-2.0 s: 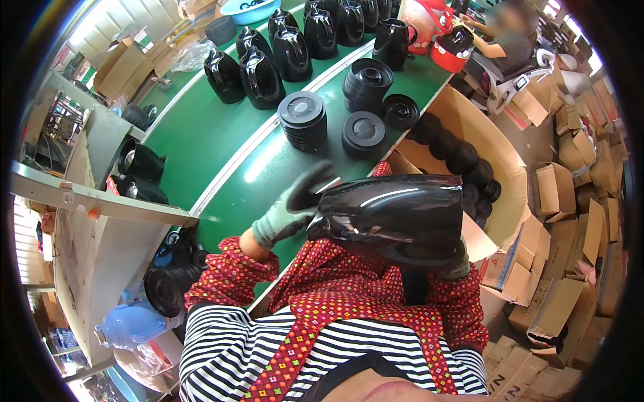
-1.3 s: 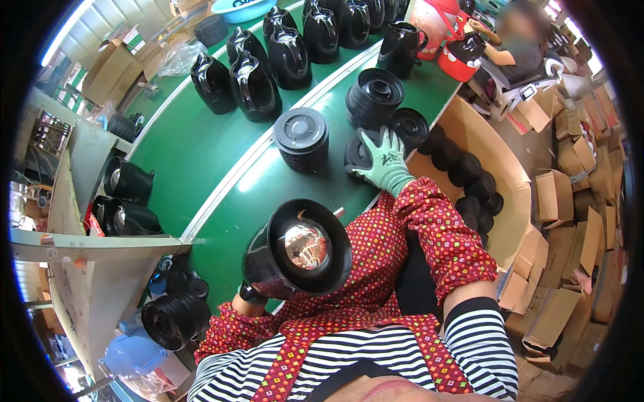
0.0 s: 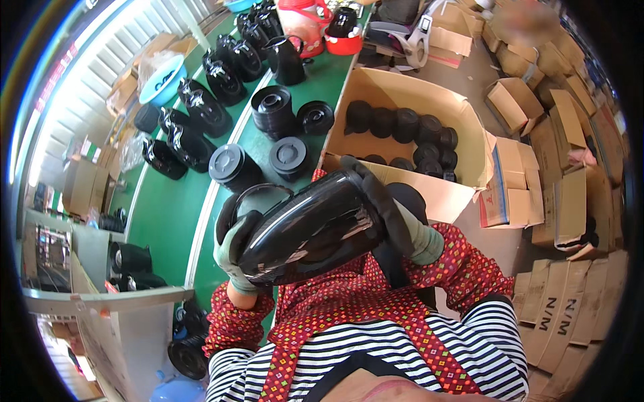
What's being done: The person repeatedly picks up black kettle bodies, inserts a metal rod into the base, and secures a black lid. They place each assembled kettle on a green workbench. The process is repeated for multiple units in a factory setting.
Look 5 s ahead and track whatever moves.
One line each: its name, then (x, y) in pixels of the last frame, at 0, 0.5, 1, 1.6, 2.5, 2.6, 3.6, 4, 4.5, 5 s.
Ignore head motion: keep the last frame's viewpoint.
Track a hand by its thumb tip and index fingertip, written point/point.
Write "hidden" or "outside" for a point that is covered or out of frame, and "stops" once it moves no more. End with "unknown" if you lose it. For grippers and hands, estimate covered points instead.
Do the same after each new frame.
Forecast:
glossy black kettle: (310, 229) (316, 237) (312, 245) (321, 241) (302, 256) (307, 246) (322, 226) (328, 221) (362, 231) (366, 259)
round black base lid: (374, 206) (381, 218) (380, 231) (392, 227) (358, 253) (376, 237) hidden hidden hidden (360, 222)
left hand: (275, 233)/(255, 215) (284, 239)/(266, 218) (273, 243)/(258, 218) (286, 242)/(274, 217) (290, 229)/(311, 211) (301, 242)/(302, 211) (312, 258)/(320, 219) (317, 256)/(322, 226) (349, 284)/(323, 246) (266, 257)/(262, 232)
right hand: (357, 194)/(343, 167) (361, 206)/(343, 175) (383, 233)/(350, 180) (377, 198)/(348, 188) (360, 303)/(333, 231) (359, 272)/(353, 196) (344, 253)/(324, 219) (343, 246)/(326, 224) (397, 193)/(387, 184) (352, 223)/(346, 208)

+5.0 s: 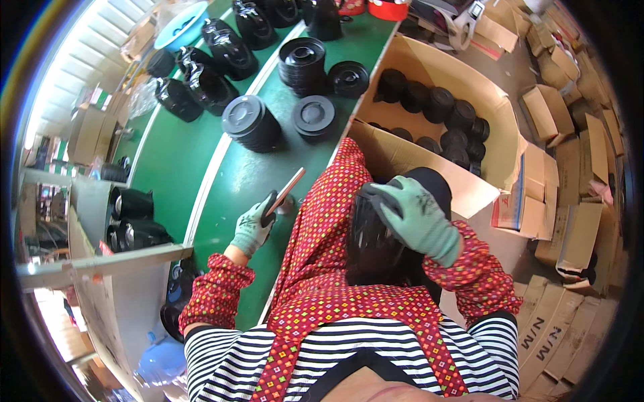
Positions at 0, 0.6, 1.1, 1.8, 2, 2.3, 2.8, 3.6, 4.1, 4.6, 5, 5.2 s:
glossy black kettle: (384, 244) (386, 198) (369, 198) (365, 208) (364, 211) (383, 221) stops
metal T-handle wrench: (285, 194) (360, 144) (387, 150) (388, 157) (388, 159) (389, 170) (387, 171) (385, 186) (386, 175) (403, 175) (399, 181) (398, 178)
round black base lid: (387, 204) (385, 186) (360, 195) (359, 206) (359, 209) (382, 207) stops
left hand: (273, 218)/(272, 191) (341, 172)/(349, 124) (447, 216)/(449, 192) (460, 185)/(458, 165) (435, 204)/(443, 176) (382, 178)/(404, 129) (381, 168)/(399, 139) (374, 167)/(365, 170) (383, 165)/(380, 169) (376, 178)/(387, 148) (378, 183)/(385, 160) (433, 204)/(442, 168)
right hand: (378, 203)/(374, 184) (373, 143)/(361, 120) (384, 166)/(376, 151) (396, 173)/(379, 161) (389, 184)/(381, 162) (396, 191)/(393, 156) (404, 186)/(402, 150) (384, 190)/(391, 162) (385, 194)/(396, 158) (404, 162)/(392, 156) (356, 164)/(336, 148) (356, 175)/(335, 157)

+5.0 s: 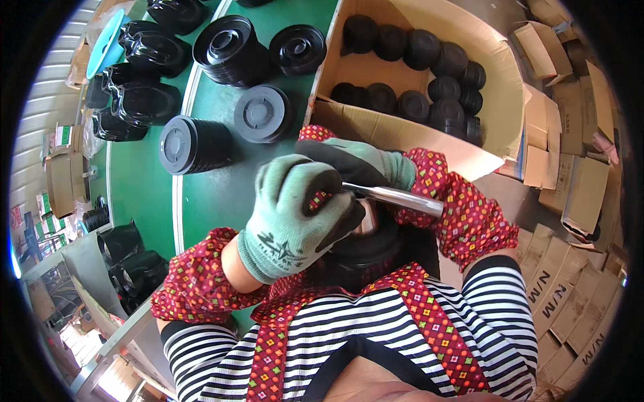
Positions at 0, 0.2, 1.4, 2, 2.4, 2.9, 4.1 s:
glossy black kettle: (360, 263) (360, 263) (360, 263) (357, 256) (245, 245) (134, 164) (133, 153)
glossy black kettle: (121, 242) (121, 242) (121, 242) (121, 242) (121, 242) (121, 242) (137, 230)
metal T-handle wrench: (374, 199) (372, 198) (356, 188) (240, 204) (201, 251) stops
round black base lid: (364, 239) (364, 239) (364, 239) (394, 222) hidden hidden hidden
left hand: (346, 217)/(348, 192) (419, 237)/(431, 188) (338, 201)/(358, 153) (269, 204)/(242, 173) (263, 307)/(241, 274) (140, 166)/(147, 166) (147, 252)/(133, 248)
right hand: (317, 180)/(288, 166) (320, 194)/(288, 180) (367, 132)/(352, 115) (380, 221)/(377, 192) (305, 165)/(280, 143) (269, 225)/(252, 204) (225, 230)/(201, 194)

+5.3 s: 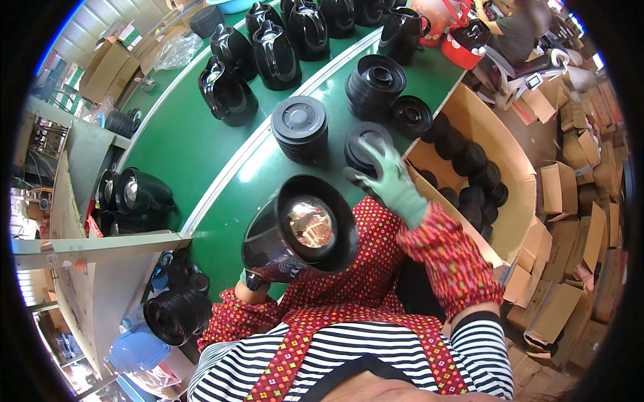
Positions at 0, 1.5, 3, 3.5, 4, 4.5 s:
glossy black kettle: (297, 231) (375, 264) (378, 265) (373, 265) (395, 252) (367, 287)
round black base lid: (368, 144) (429, 250) (429, 270) (429, 270) (449, 257) (427, 310)
left hand: (292, 226)/(290, 195) (336, 241)/(313, 192) (349, 258)/(353, 204) (352, 257)/(357, 207) (344, 229)/(352, 195) (363, 281)/(379, 247)
right hand: (351, 179)/(355, 143) (443, 241)/(425, 211) (458, 269)/(443, 223) (438, 295)/(449, 230) (467, 271)/(461, 216) (406, 348)/(440, 296)

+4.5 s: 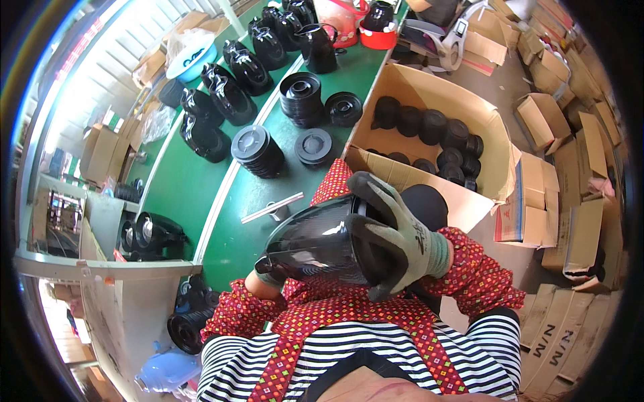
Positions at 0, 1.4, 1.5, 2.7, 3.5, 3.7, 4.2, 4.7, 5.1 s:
glossy black kettle: (317, 241) (337, 212) (336, 212) (367, 217) hidden hidden hidden hidden (374, 207)
metal T-handle wrench: (275, 209) (275, 209) (275, 209) (283, 190) hidden hidden hidden hidden hidden
round black base lid: (370, 241) hidden hidden (367, 206) hidden hidden hidden hidden (370, 181)
left hand: (329, 247)/(335, 216) (330, 248)/(335, 220) (330, 247)/(334, 220) (265, 217)/(267, 192) (377, 185)/(400, 179) (395, 191)/(410, 184) (385, 200)/(407, 183) (404, 197)/(394, 149) (367, 188)/(376, 149)
right hand: (367, 287)/(350, 212) (346, 244)/(340, 214) (346, 244)/(339, 213) (377, 200)/(366, 192) (376, 188)/(371, 170) (379, 186)/(375, 170) (373, 190)/(369, 178) (359, 203)/(355, 183) (370, 204)/(371, 179)

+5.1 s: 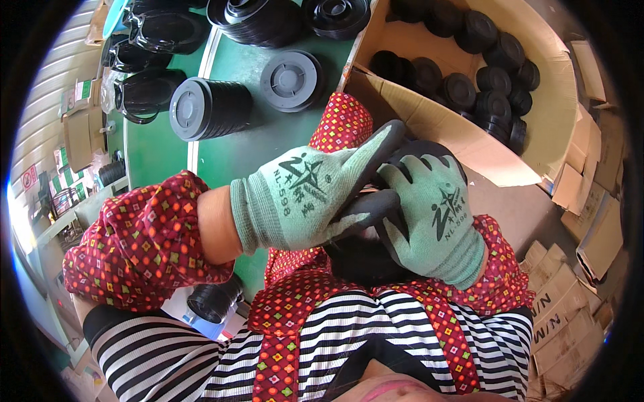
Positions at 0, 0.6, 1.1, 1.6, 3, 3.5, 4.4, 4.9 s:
glossy black kettle: (364, 261) (364, 261) (354, 269) (236, 211) (163, 70) stops
glossy black kettle: (150, 194) (150, 194) (150, 194) (150, 194) (150, 186) (200, 229) (254, 206) (261, 202)
metal T-handle wrench: hidden (372, 194) (267, 162) hidden (256, 186) hidden hidden hidden
round black base lid: (289, 78) (289, 78) (289, 78) (289, 78) (289, 78) (289, 78) (289, 81) (292, 118)
left hand: (363, 201)/(391, 121) (371, 165)/(397, 120) (262, 173)/(255, 163) (243, 265)/(229, 239) (159, 179)/(146, 187) (234, 247)/(213, 247) (246, 230)/(227, 190) (259, 226)/(244, 190)
right hand: (368, 214)/(378, 167) (386, 193)/(397, 150) (376, 244)/(387, 206) (283, 156)/(268, 136) (289, 175)/(276, 161) (195, 234)/(208, 164) (280, 119)/(283, 75) (285, 150)/(273, 80)

